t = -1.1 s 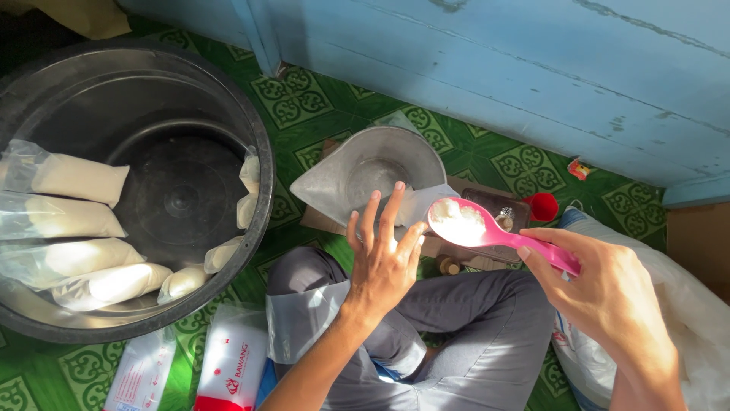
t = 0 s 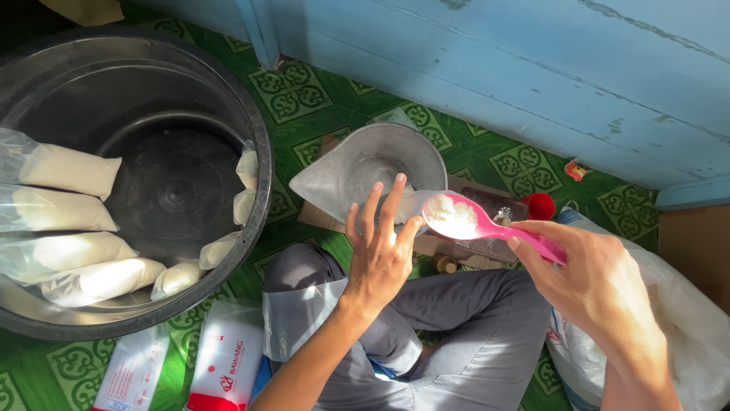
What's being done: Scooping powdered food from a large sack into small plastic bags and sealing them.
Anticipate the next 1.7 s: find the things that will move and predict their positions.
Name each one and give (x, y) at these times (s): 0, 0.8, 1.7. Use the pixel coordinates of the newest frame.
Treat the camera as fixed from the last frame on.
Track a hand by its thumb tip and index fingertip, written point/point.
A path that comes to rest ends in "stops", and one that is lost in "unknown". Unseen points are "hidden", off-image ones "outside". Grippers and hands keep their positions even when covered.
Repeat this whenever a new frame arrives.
pink plastic scoop: (479, 224) (465, 212) (455, 214)
left hand: (405, 235)/(415, 222) (422, 231)/(426, 218) (405, 240)/(427, 194)
right hand: (522, 251)/(527, 234) (498, 229)/(503, 214) (482, 230)/(481, 216)

